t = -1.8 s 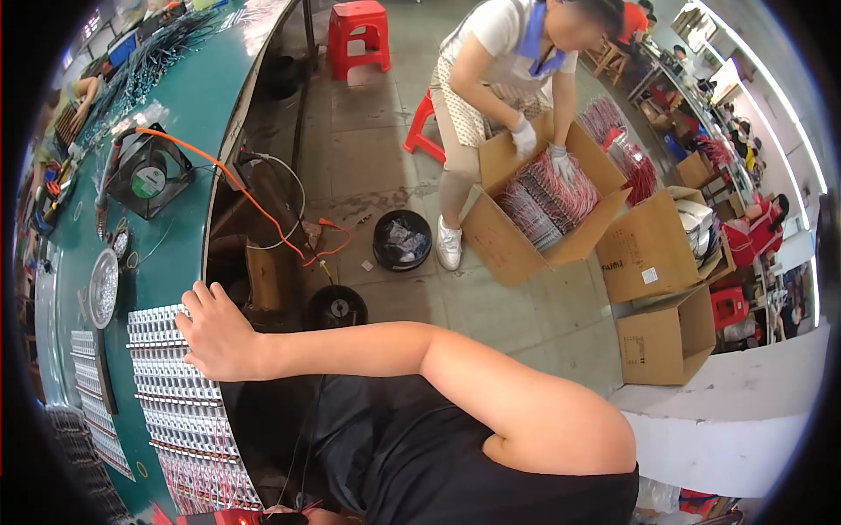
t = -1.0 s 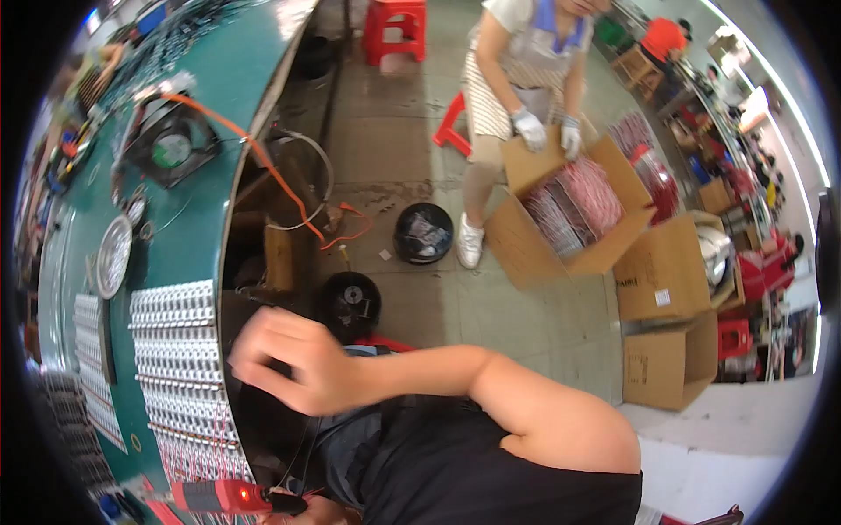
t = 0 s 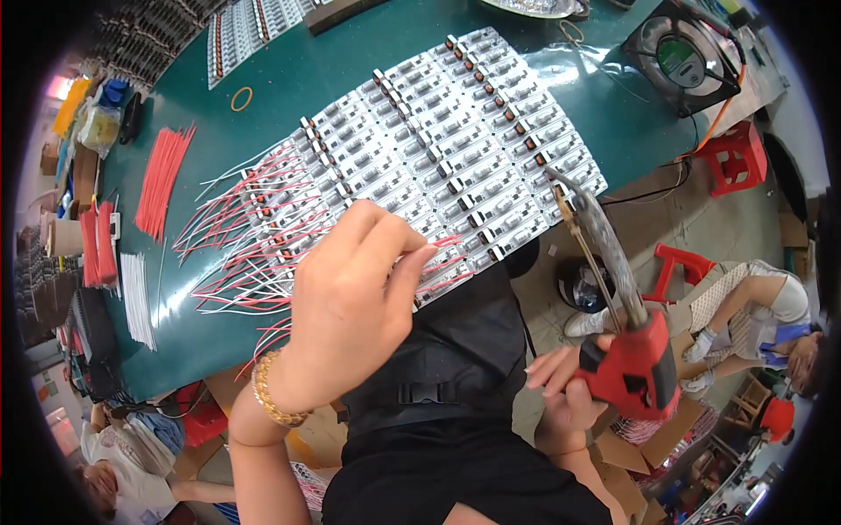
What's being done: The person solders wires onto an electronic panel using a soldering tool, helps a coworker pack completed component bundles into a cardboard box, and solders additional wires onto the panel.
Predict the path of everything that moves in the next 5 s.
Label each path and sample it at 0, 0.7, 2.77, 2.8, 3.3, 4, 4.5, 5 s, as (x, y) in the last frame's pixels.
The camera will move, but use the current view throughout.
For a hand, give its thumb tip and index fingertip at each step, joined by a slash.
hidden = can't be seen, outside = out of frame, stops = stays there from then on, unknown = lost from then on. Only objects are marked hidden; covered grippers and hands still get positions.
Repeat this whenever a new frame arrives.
red soldering gun: (635, 352) (615, 397) (724, 101) (738, 125) (607, 392) (600, 400) (605, 378) (593, 382)
single red wire: (440, 243) (440, 260) hidden hidden (440, 243) (441, 242) (430, 217) (437, 215)
left hand: (419, 254)/(410, 256) (426, 262)/(418, 266) (424, 251)/(409, 251) (416, 245)/(399, 245) (420, 250)/(413, 248) (421, 252)/(415, 251) (413, 219)/(405, 221) (417, 222)/(412, 222)
right hand: (583, 382)/(570, 377) (589, 458)/(576, 364) (683, 131)/(669, 128) (703, 163)/(686, 142) (582, 457)/(572, 359) (539, 419)/(546, 419) (554, 408)/(543, 396) (536, 405)/(540, 411)

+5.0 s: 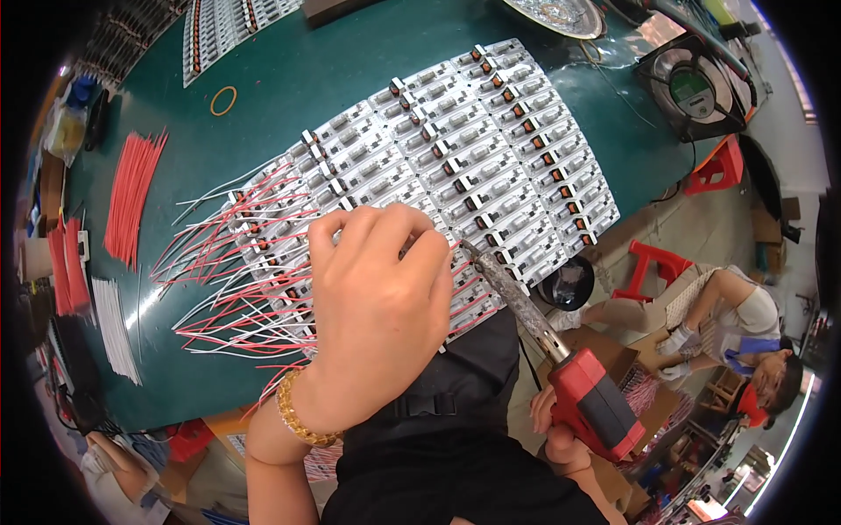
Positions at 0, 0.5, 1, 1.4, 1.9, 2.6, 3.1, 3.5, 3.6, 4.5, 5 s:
red soldering gun: (586, 387) (593, 383) (596, 378) (582, 368) (603, 384) (614, 320) (614, 344) (437, 244) (314, 173) (325, 290) (271, 290)
single red wire: (452, 247) (453, 250) (451, 246) hidden hidden (369, 258) stops
left hand: (435, 257)/(432, 259) (431, 261)/(433, 263) (433, 259)/(434, 262) (436, 257)/(436, 258) (438, 262)/(439, 260) outside (512, 395)/(529, 364) (463, 357)/(456, 301) (383, 302)/(395, 277) (399, 270)/(334, 207) (360, 255)/(298, 202)
right hand: (534, 411)/(539, 417) (528, 405)/(537, 391) (533, 405)/(531, 387) (535, 396)/(536, 385) (555, 433)/(568, 356) (538, 329)/(572, 286) (569, 417)/(556, 313) (544, 406)/(538, 368) (619, 392)/(613, 385) (589, 397)/(593, 393) (581, 383)/(580, 384)

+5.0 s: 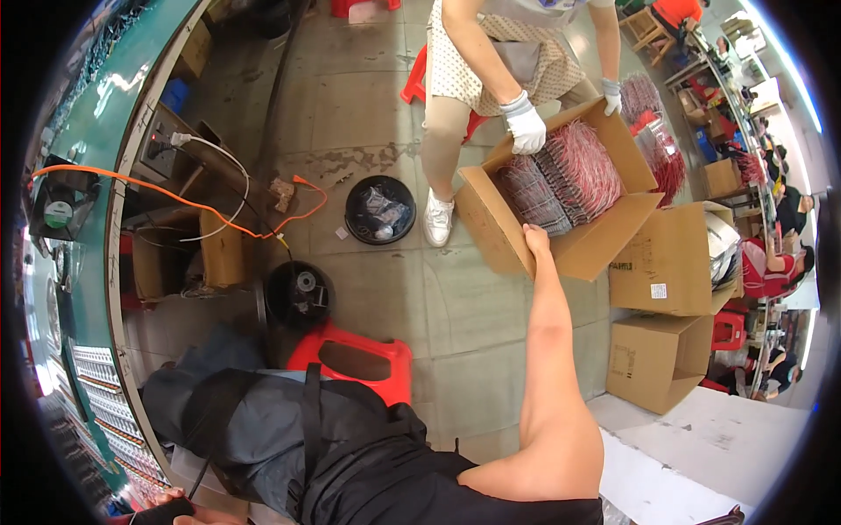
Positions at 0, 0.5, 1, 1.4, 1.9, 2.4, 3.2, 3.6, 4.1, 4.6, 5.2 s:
red soldering gun: (158, 514) outside (153, 427) (115, 409) (118, 368) (108, 408) (116, 401) (120, 402) (131, 427) (163, 431) (198, 424)
small bunch of red wires: hidden hidden hidden hidden (161, 521) (161, 521) (150, 509) (153, 516) (141, 481) (148, 477) (148, 477)
left hand: (161, 475)/(136, 482) (186, 495)/(161, 507) (230, 481)/(192, 469) (199, 501)/(164, 486) outside outside (159, 517)/(153, 513) (150, 518)/(152, 519) (139, 475)/(139, 475) (144, 466)/(145, 474) (145, 468)/(145, 475)
right hand: (521, 225)/(526, 223) (542, 213)/(547, 205) (295, 495)/(247, 435) (151, 460)/(139, 415) (149, 405)/(139, 364) (147, 457)/(129, 402) (150, 442)/(131, 391) (158, 452)/(140, 402) (164, 481)/(149, 409) (195, 497)/(189, 426) (232, 469)/(249, 469)

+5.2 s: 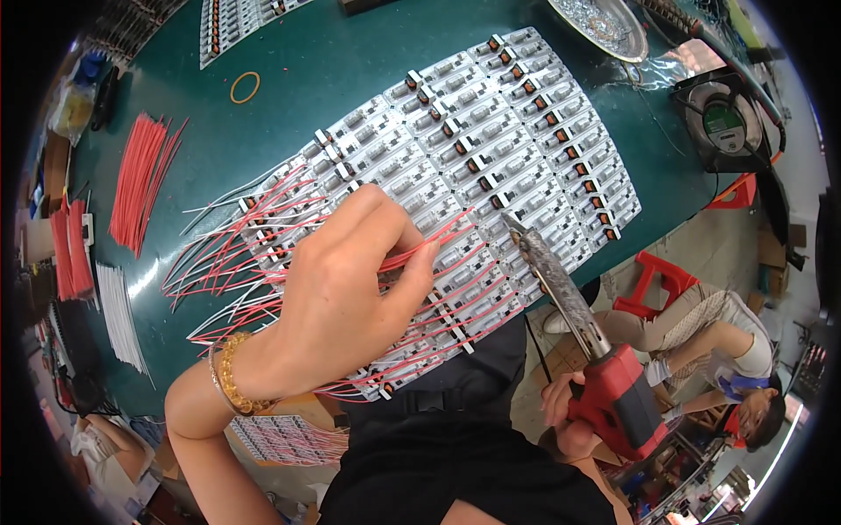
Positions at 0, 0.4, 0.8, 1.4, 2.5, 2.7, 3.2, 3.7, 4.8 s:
red soldering gun: (615, 390) (624, 382) (635, 373) (609, 360) (616, 370) (631, 365) (617, 357) (603, 369) (612, 340)
small bunch of red wires: (397, 260) (395, 259) (391, 227) (428, 219) (417, 215) (395, 201) (404, 208) (413, 207) (368, 195)
left hand: (421, 251)/(402, 255) (419, 251)/(402, 253) (421, 219)/(409, 214) (431, 219)/(418, 217) (431, 218)/(421, 213) (424, 202)/(414, 197) (427, 202)/(416, 197) (425, 203)/(417, 199) (401, 201)/(374, 201)
right hand: (563, 414)/(554, 417) (580, 443)/(573, 349) (602, 436)/(590, 339) (563, 412)/(557, 361) (571, 443)/(567, 339) (597, 427)/(580, 334) (598, 419)/(567, 356) (533, 410)/(546, 408) (571, 416)/(563, 320)

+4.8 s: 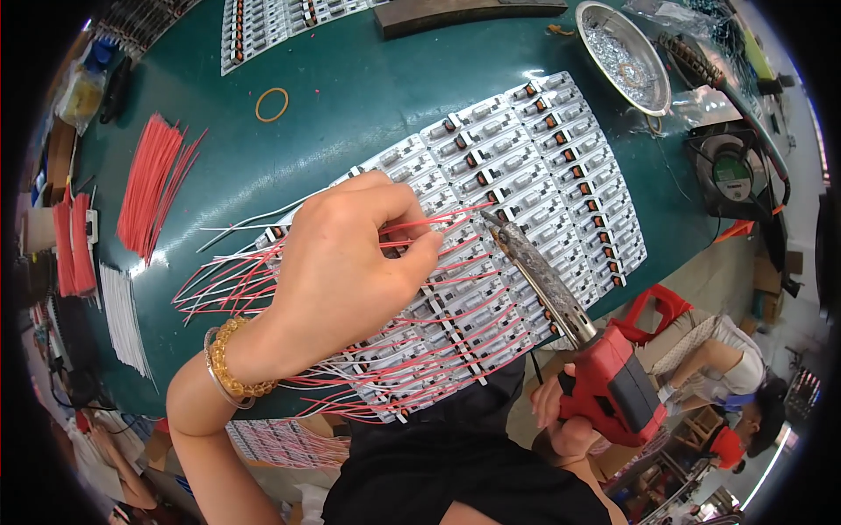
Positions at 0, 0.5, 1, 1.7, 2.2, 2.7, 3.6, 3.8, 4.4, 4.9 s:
red soldering gun: (610, 374) (602, 384) (591, 375) (748, 254) (613, 366) (616, 377) (620, 355) (610, 348) (621, 357) (626, 327)
small bunch of red wires: (399, 232) (408, 234) (401, 235) (382, 211) (430, 209) (447, 210) (415, 203) (426, 206) (434, 200) (421, 162)
left hand: (431, 241)/(404, 238) (431, 239)/(408, 235) (425, 238)/(403, 235) (413, 217)/(402, 211) (443, 209)/(428, 203) (437, 208)/(425, 204) (419, 192)/(410, 188) (419, 201)/(410, 197) (427, 198)/(413, 196) (415, 163)/(412, 157)
right hand: (568, 441)/(566, 351) (539, 434)/(542, 425) (538, 412)/(533, 397) (716, 283)/(713, 239) (579, 429)/(562, 348) (541, 395)/(549, 375) (580, 426)/(566, 332) (573, 419)/(556, 339) (551, 424)/(583, 341) (576, 405)/(575, 310)

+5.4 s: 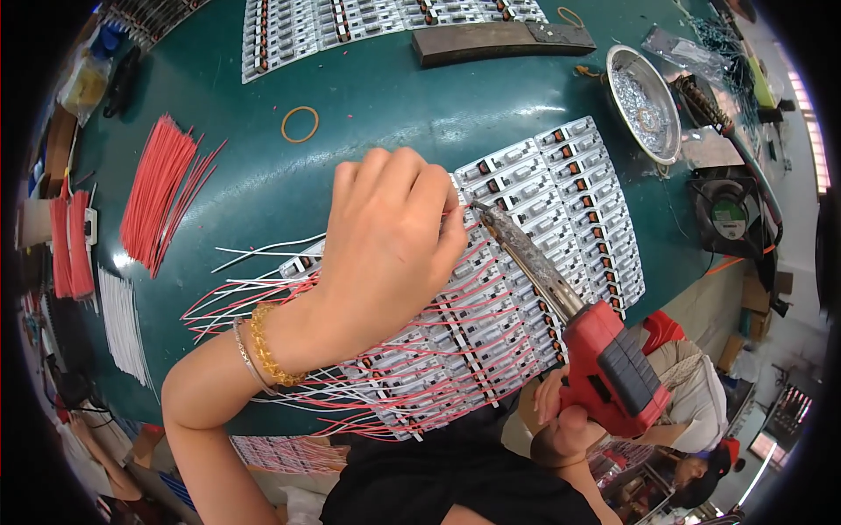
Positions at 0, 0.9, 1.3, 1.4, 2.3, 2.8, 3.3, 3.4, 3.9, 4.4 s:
red soldering gun: (606, 354) (623, 367) (619, 359) (622, 351) (607, 350) (612, 355) (634, 340) (638, 328) (632, 321) (629, 322)
small bunch of red wires: (453, 210) (393, 219) (393, 219) (393, 219) hidden hidden hidden hidden hidden hidden
single red wire: hidden hidden (272, 116) (346, 141) (454, 187) (456, 188) hidden hidden hidden hidden
small bunch of white wires: hidden hidden hidden hidden hidden hidden (105, 353) (105, 353) (111, 306) (76, 374)
left hand: (445, 216)/(439, 211) (218, 159)/(215, 156) (271, 129)/(262, 125) (355, 155)/(351, 148) (439, 192)/(431, 192) (442, 192)/(434, 192) (422, 203)/(411, 193) (347, 230)/(340, 199) (134, 306)/(125, 300) (63, 349)/(65, 331)
right hand: (547, 422)/(565, 353) (593, 423)/(591, 341) (581, 425)/(577, 331) (581, 421)/(575, 329) (539, 412)/(543, 365) (563, 407)/(562, 359) (597, 374)/(603, 316) (605, 363)/(613, 309) (598, 353)/(606, 300) (596, 356)/(603, 303)

